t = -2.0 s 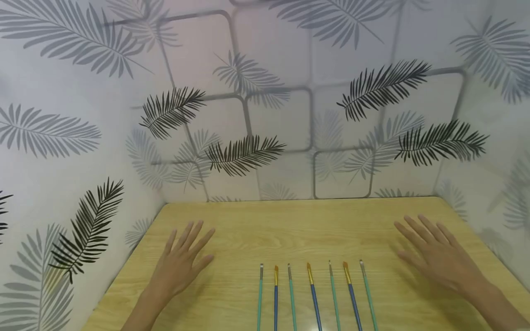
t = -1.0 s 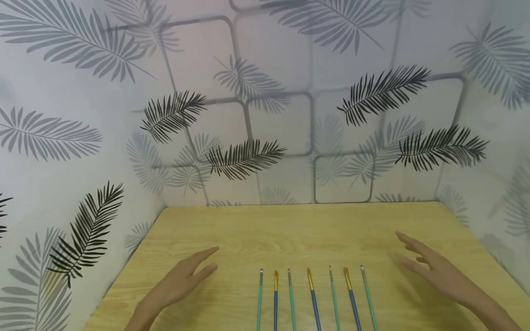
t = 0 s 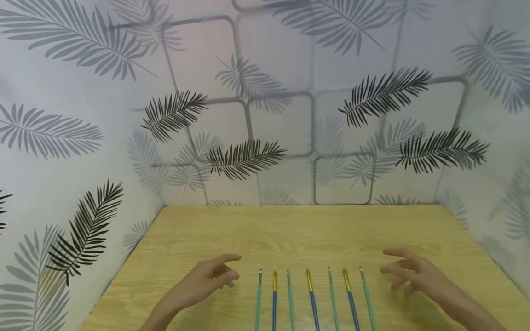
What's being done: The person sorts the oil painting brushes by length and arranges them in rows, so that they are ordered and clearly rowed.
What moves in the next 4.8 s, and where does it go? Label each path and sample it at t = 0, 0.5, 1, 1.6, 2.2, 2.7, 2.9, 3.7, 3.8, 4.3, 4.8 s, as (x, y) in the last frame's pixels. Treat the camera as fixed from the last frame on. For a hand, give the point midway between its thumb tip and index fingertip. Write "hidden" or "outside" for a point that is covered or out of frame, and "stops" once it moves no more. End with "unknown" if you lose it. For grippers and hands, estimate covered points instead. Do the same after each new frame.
left hand: (242, 256) (253, 268) (264, 276) (269, 284) (269, 284) (270, 287) (271, 289) stops
right hand: (379, 249) (373, 254) (363, 266) (355, 274) (353, 279) (351, 283) (351, 285) (348, 283) stops

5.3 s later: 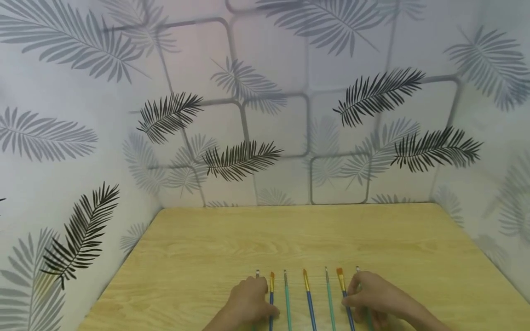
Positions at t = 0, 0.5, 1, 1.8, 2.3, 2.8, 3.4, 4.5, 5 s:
short blue paintbrush: (272, 304) (272, 304) (275, 304) (274, 298) (271, 293) (271, 292) (271, 283) (271, 264) (273, 254)
short blue paintbrush: (347, 302) (348, 302) (347, 302) (350, 296) (350, 294) (350, 291) (349, 284) (342, 268) (337, 261)
left hand: (274, 297) (275, 295) (275, 294) (272, 288) (274, 283) (274, 281) (274, 267) (274, 252) (274, 243)
right hand: (340, 289) (342, 297) (342, 297) (345, 293) (342, 286) (340, 278) (338, 269) (334, 255) (330, 248)

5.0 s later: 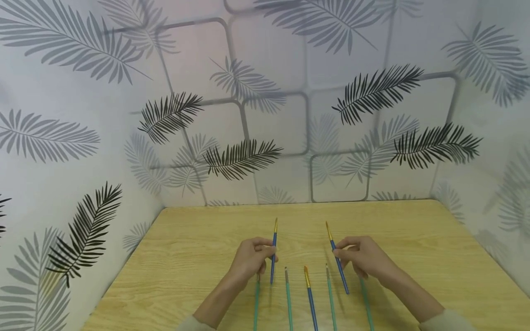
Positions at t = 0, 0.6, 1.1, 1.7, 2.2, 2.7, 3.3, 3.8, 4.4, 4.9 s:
short blue paintbrush: (273, 251) (275, 243) (276, 240) (281, 238) (281, 234) (280, 233) (281, 233) (284, 234) stops
short blue paintbrush: (337, 257) (333, 250) (327, 243) (318, 241) (314, 235) (310, 234) (306, 233) (302, 236) (300, 236) (298, 241)
left hand: (275, 241) (276, 234) (278, 231) (281, 229) (281, 226) (280, 224) (282, 225) (285, 228) (284, 231) (283, 234)
right hand: (330, 245) (327, 238) (322, 233) (314, 230) (310, 225) (307, 225) (303, 223) (300, 227) (298, 227) (296, 231)

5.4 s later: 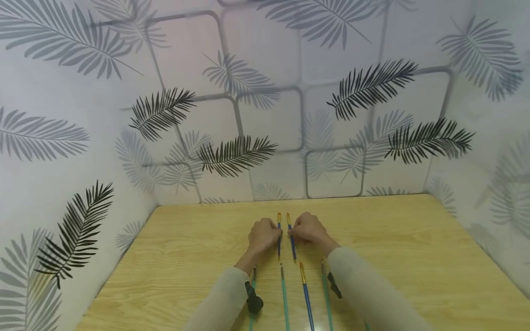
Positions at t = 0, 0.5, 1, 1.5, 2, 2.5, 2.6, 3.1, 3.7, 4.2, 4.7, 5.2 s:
left hand: (279, 229) (277, 231) (276, 230) (275, 230) (276, 229) (276, 226) (275, 226) (273, 222) (275, 220) (276, 225) (278, 231) (276, 240)
right hand: (291, 229) (291, 229) (292, 230) (292, 229) (292, 228) (293, 224) (294, 223) (297, 217) (300, 217) (300, 220) (301, 228) (302, 236)

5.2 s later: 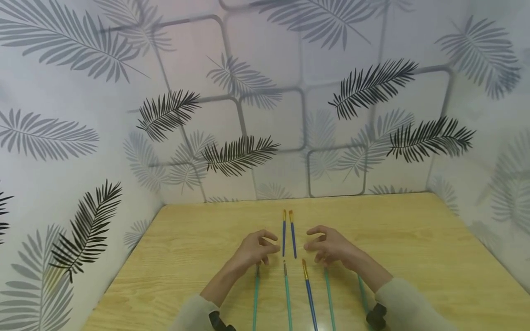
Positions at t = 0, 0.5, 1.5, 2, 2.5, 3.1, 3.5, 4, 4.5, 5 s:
left hand: (279, 237) (280, 245) (281, 256) (282, 260) (284, 264) (283, 272) (284, 275) (285, 280) stops
right hand: (305, 234) (306, 237) (308, 247) (308, 250) (310, 259) (308, 268) (307, 275) (307, 283) stops

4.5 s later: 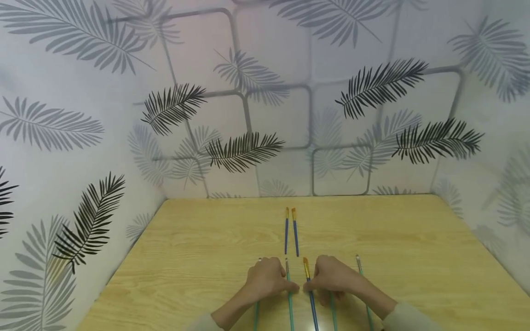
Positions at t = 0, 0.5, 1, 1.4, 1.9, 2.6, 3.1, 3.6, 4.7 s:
short blue paintbrush: (311, 291) (311, 291) (313, 292) (313, 290) (312, 286) (313, 268) (315, 258) (315, 253) (314, 242)
long green paintbrush: (291, 299) (290, 298) (289, 299) (288, 299) (284, 294) (275, 292) (271, 292) (268, 293) (268, 296)
left hand: (287, 277) (289, 278) (286, 276) (284, 277) (282, 274) (276, 271) (273, 270) (270, 271) (268, 275)
right hand: (309, 283) (307, 281) (311, 277) (310, 278) (306, 269) (308, 250) (310, 241) (311, 236) (310, 227)

